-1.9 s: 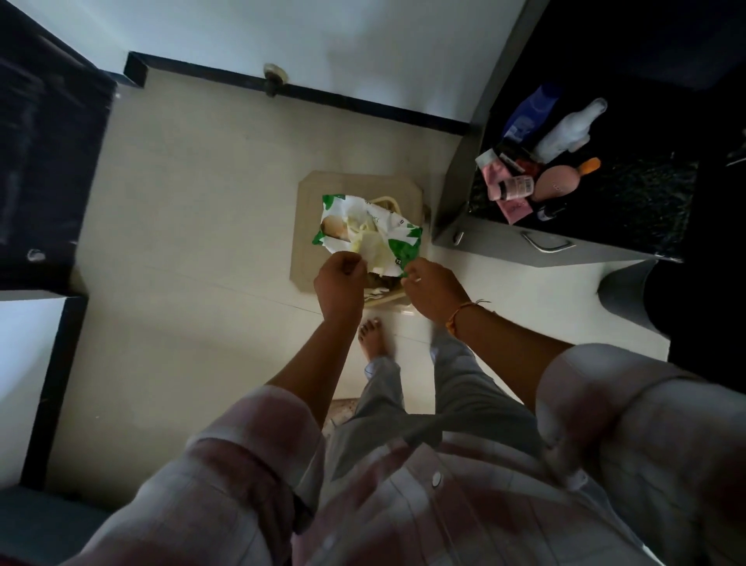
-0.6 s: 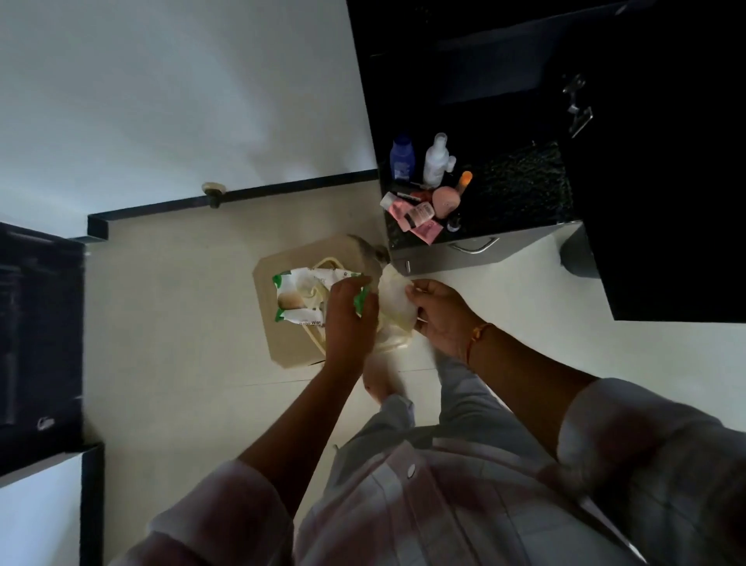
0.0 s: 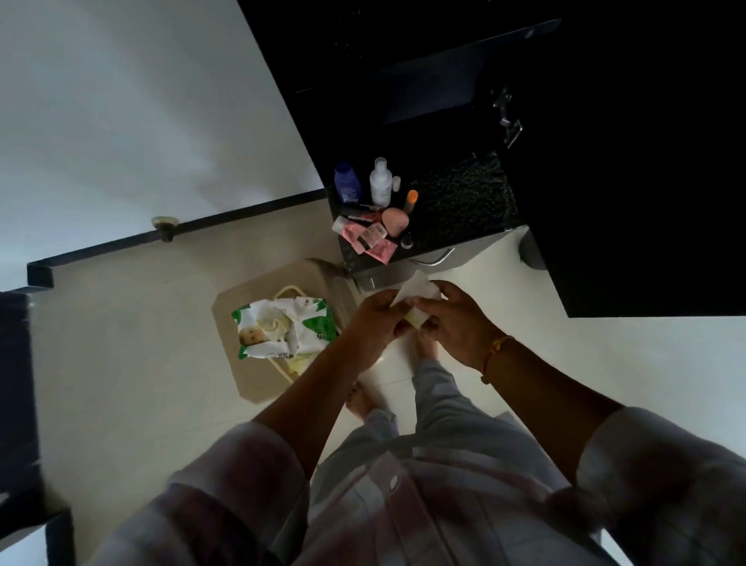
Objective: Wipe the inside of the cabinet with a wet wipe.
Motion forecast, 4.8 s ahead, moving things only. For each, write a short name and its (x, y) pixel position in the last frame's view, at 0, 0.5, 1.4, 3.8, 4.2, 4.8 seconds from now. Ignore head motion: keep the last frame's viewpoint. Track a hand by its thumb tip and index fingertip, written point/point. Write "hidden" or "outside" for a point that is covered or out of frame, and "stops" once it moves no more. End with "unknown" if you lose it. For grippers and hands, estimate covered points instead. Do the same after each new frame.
white wet wipe: (416, 294) (508, 216) (485, 210) (501, 215) (469, 149) (474, 212)
left hand: (414, 300)/(421, 299) (474, 267)/(460, 232) (460, 266)/(448, 222) (457, 269)/(451, 225) stops
right hand: (416, 298)/(417, 286) (511, 240)/(506, 221) (494, 209)/(492, 206) (510, 243)/(513, 222) (476, 156)/(472, 156) (484, 222)/(477, 212)

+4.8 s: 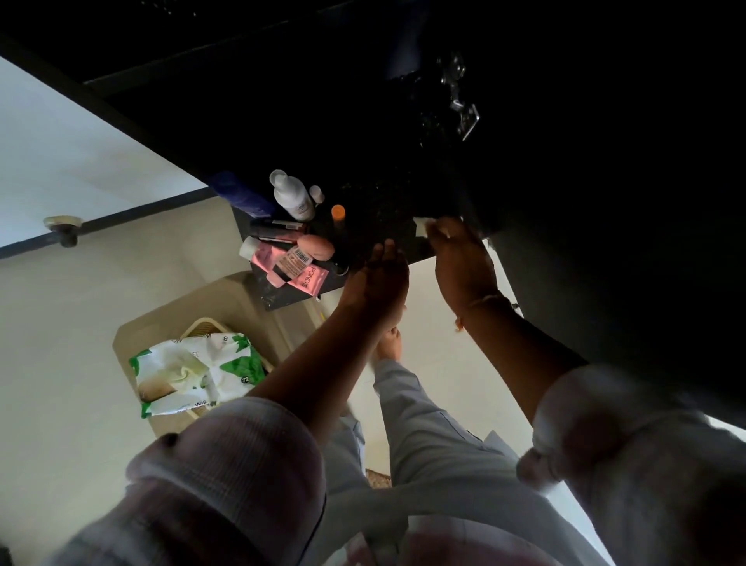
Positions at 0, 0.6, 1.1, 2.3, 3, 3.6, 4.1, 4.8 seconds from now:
white wet wipe: (423, 226) (400, 226) (420, 151) (354, 162) (400, 269) (422, 235) (436, 153) (349, 189)
left hand: (403, 301)/(393, 241) (401, 300)/(390, 252) (394, 307)/(382, 261) (396, 317)/(378, 274) (390, 328)/(389, 307) (386, 298)/(381, 258) (396, 292)/(381, 251) (391, 291)/(383, 256)
right hand: (436, 240)/(428, 225) (402, 239)/(401, 233) (433, 163)/(432, 152) (374, 167)/(363, 161) (419, 279)/(405, 265) (438, 260)/(430, 245) (452, 179)/(454, 165) (363, 196)/(358, 192)

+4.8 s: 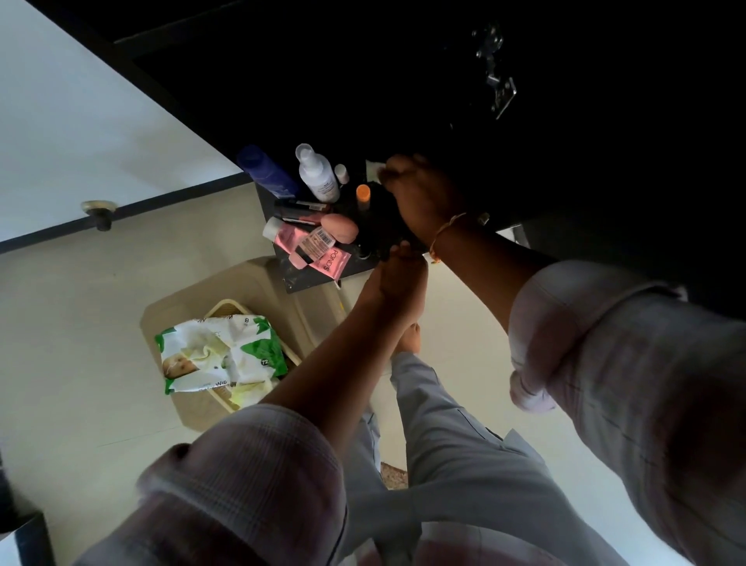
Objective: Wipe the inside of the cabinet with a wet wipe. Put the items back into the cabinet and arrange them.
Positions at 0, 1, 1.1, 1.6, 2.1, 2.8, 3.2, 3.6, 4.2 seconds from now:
white wet wipe: (375, 170) (345, 319) (307, 328) (200, 393) (222, 386) hidden hidden hidden hidden
green and white wipes pack: (220, 352) (220, 352) (220, 352) (216, 347) (218, 345) (202, 348) stops
left hand: (415, 278)/(408, 241) (350, 333)/(355, 338) (311, 342)/(322, 359) (208, 401)/(211, 400) (203, 386)/(209, 381) (242, 374)/(255, 379) (342, 303)/(336, 302) (333, 265)/(334, 223) (333, 241)/(336, 248)
right hand: (390, 177)/(384, 173) (358, 331)/(352, 326) (320, 343)/(317, 335) (230, 398)/(223, 381) (234, 395)/(224, 372) (296, 371)/(296, 353) (393, 305)/(401, 306) (373, 271)/(382, 253) (350, 250)/(352, 237)

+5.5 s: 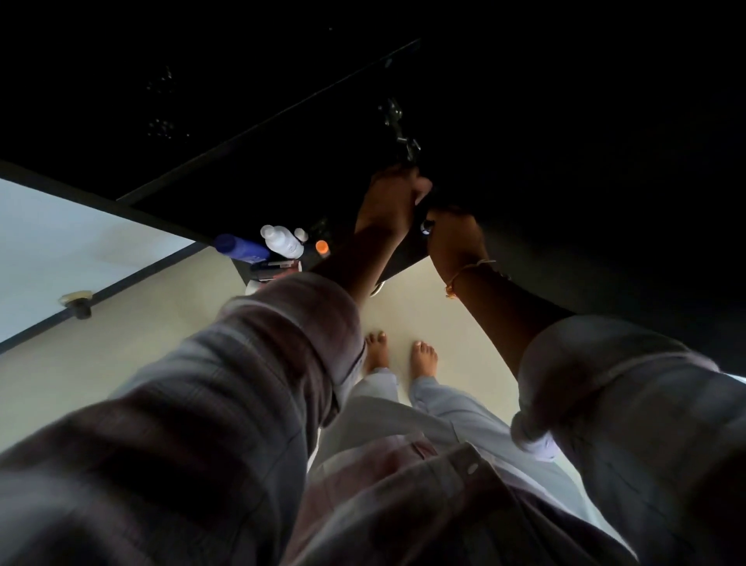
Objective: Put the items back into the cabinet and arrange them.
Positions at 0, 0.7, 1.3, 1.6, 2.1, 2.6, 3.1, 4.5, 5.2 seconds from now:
white bottle: (282, 242) (282, 242) (282, 242) (280, 235) (284, 245) (305, 251) (383, 213) (400, 195) (400, 195)
orange-capped tube: (323, 249) (323, 249) (323, 249) (323, 249) (330, 254) (373, 256) (417, 243) (421, 234) (420, 232)
left hand: (413, 200)/(412, 205) (413, 212)/(409, 187) (292, 278)/(262, 268) (285, 250)/(257, 218) (279, 250)/(270, 232) (303, 255)/(293, 242) (381, 210)/(382, 190) (373, 261)/(363, 239) (255, 267)/(196, 240)
right hand: (435, 221)/(430, 219) (423, 230)/(425, 211) (334, 257)/(330, 229) (323, 256)/(310, 234) (330, 250)/(327, 243) (378, 265)/(376, 253) (422, 244)/(418, 246) (413, 244)/(431, 232) (303, 251)/(287, 218)

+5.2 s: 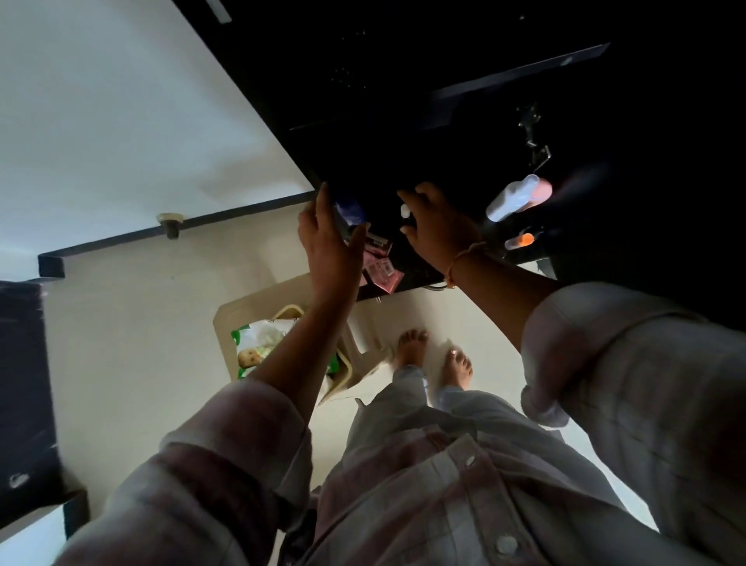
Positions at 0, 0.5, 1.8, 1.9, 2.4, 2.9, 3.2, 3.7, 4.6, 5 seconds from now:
blue bottle: (351, 214) (354, 214) (494, 198) (494, 198) (491, 200) (488, 206) stops
tiny white-capped bottle: (406, 210) (408, 217) (497, 235) stops
small pink labelled bottle: (379, 270) (379, 270) (379, 270) (379, 270) (379, 270) (379, 270) (379, 270) (379, 272) (455, 259) (470, 251)
bunch of dark makeup sticks: (375, 244) (375, 244) (375, 244) (375, 244) (375, 244) (375, 244) (375, 244) (375, 244) (383, 238) (393, 236)
left hand: (365, 226)/(325, 187) (356, 204)/(350, 181) (503, 202)/(501, 173) (504, 206)/(499, 175) (502, 216)/(493, 173) (364, 245)/(359, 230) (349, 263)/(332, 260) (361, 273)/(362, 282) (386, 245)/(383, 218) (391, 238)/(393, 218)
right hand: (406, 225)/(402, 191) (414, 215)/(407, 210) (504, 242)/(500, 240) (503, 242)/(500, 237) (498, 248)/(501, 229) (449, 260)/(454, 264) (400, 250)/(407, 247) (382, 271)/(382, 256) (454, 268)/(460, 272) (466, 257)/(466, 269)

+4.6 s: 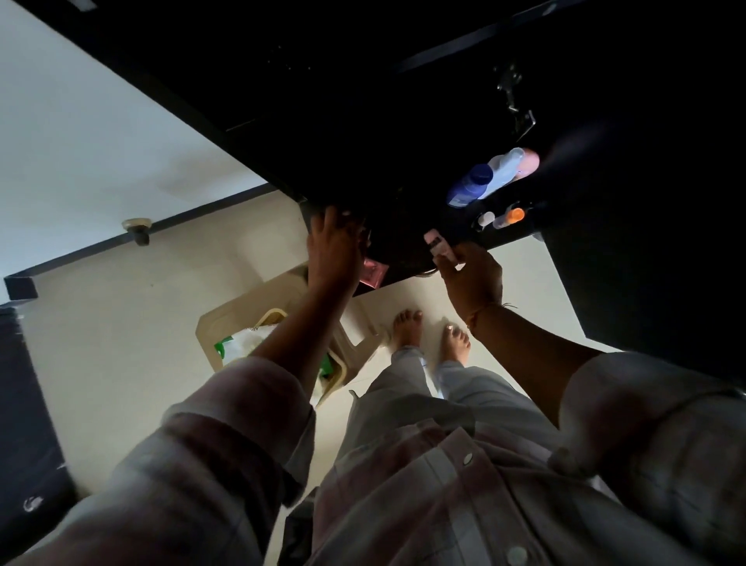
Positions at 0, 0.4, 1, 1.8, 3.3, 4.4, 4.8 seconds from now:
small pink labelled bottle: (439, 246) (454, 236) (455, 234) (455, 233) (459, 223) stops
bunch of dark makeup sticks: (360, 232) (369, 228) (422, 185) (437, 188) (440, 182) stops
pink tube with white cap: (371, 272) (371, 272) (371, 272) (371, 272) (351, 267) (441, 224) (439, 221)
left hand: (364, 239)/(358, 209) (368, 231)/(368, 208) (428, 188)/(420, 188) (446, 185)/(434, 155) (328, 251)/(314, 243) (411, 206)/(408, 205) (413, 210)/(405, 204)
right hand: (439, 256)/(447, 259) (451, 242)/(452, 255) (455, 247)/(464, 247) (452, 244)/(457, 250) (376, 277)/(371, 284) (457, 248)/(456, 252) (454, 250)/(454, 252)

